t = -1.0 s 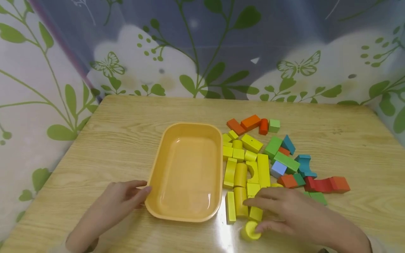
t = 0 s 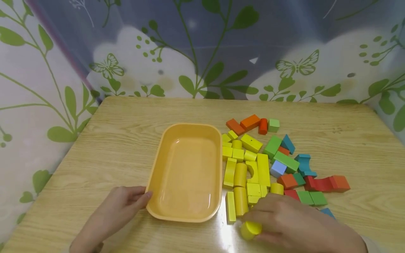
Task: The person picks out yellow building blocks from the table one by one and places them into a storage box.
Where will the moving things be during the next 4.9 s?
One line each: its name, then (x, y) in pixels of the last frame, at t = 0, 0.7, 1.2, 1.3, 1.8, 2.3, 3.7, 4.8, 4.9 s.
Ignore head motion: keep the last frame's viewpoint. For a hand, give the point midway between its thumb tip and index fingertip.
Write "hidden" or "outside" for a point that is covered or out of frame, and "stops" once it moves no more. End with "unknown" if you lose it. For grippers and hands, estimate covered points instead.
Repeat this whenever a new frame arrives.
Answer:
yellow cylinder block: (251, 229) (214, 186) (206, 201) stops
yellow rectangular block with a dark dot: (251, 143) (251, 143) (251, 143) (251, 143) (251, 143) (249, 141) (209, 151) (168, 200) (168, 200)
right hand: (242, 226) (205, 174) (201, 186) (202, 188) (204, 176) (246, 141) (212, 152) (178, 201) (177, 201)

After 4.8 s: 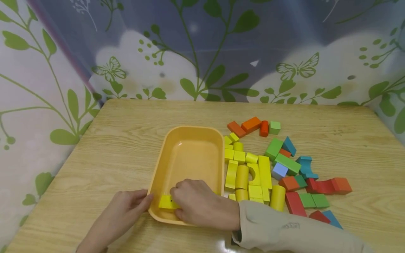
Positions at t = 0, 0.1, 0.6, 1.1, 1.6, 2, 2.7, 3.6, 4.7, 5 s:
long flat yellow block: (265, 172) (265, 172) (265, 172) (265, 172) (265, 174) (265, 173) (244, 159) (191, 200) stops
right hand: (180, 203) (179, 203) (179, 197) (252, 163) (257, 169) (255, 169) (237, 164) (188, 201) (244, 173) (243, 173)

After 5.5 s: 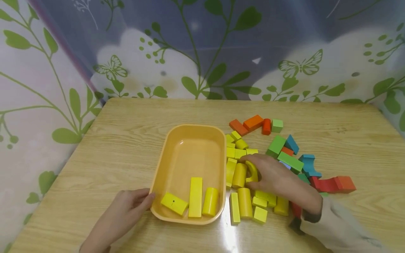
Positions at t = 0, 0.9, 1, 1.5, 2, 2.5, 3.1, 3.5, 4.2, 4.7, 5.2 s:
yellow arch block: (252, 172) (234, 152) (222, 159) (209, 178) (210, 178) stops
small yellow block: (271, 200) (271, 200) (271, 200) (271, 200) (271, 200) (271, 200) (273, 197) (272, 191) (213, 170) (205, 176) (206, 177)
right hand: (241, 170) (223, 152) (212, 158) (206, 180) (205, 179) (241, 168) (259, 191) (260, 187) (215, 169) (204, 174) (205, 172)

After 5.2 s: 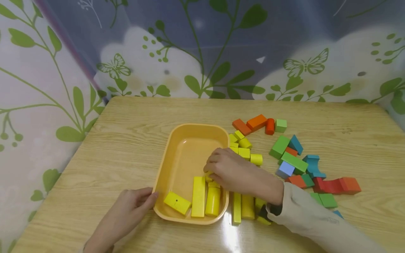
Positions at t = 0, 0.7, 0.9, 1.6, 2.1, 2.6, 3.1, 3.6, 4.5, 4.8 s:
yellow cube block: (263, 192) (263, 192) (260, 190) (260, 178) (258, 211) (256, 247) (250, 233) (215, 188) (186, 192) (187, 191)
right hand: (208, 171) (253, 180) (256, 187) (254, 175) (221, 163) outside (246, 231) (212, 189) (189, 185) (227, 158)

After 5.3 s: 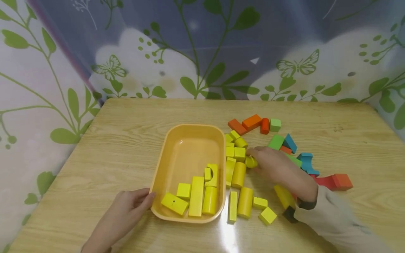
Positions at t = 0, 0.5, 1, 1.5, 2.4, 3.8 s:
short yellow cylinder block: (251, 162) (251, 161) (232, 147) (196, 169) (200, 171) (200, 171)
yellow cylinder block: (245, 202) (245, 202) (245, 202) (245, 202) (245, 202) (220, 168)
right hand: (248, 161) (247, 159) (226, 148) (194, 168) (213, 157) (215, 166)

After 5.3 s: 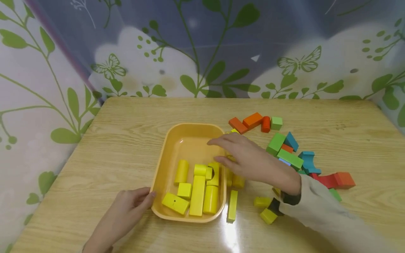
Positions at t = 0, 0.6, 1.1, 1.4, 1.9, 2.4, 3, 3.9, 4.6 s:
yellow cylinder block: (182, 172) (182, 172) (182, 172) (182, 172) (182, 172) (182, 172) (170, 181) stops
yellow cylinder block: (239, 181) (239, 175) (240, 175) (240, 156) (195, 165) (188, 171) (182, 176) stops
right hand: (211, 152) (234, 174) (234, 174) (233, 158) (191, 165) (182, 177) (171, 177) (214, 157) (227, 208)

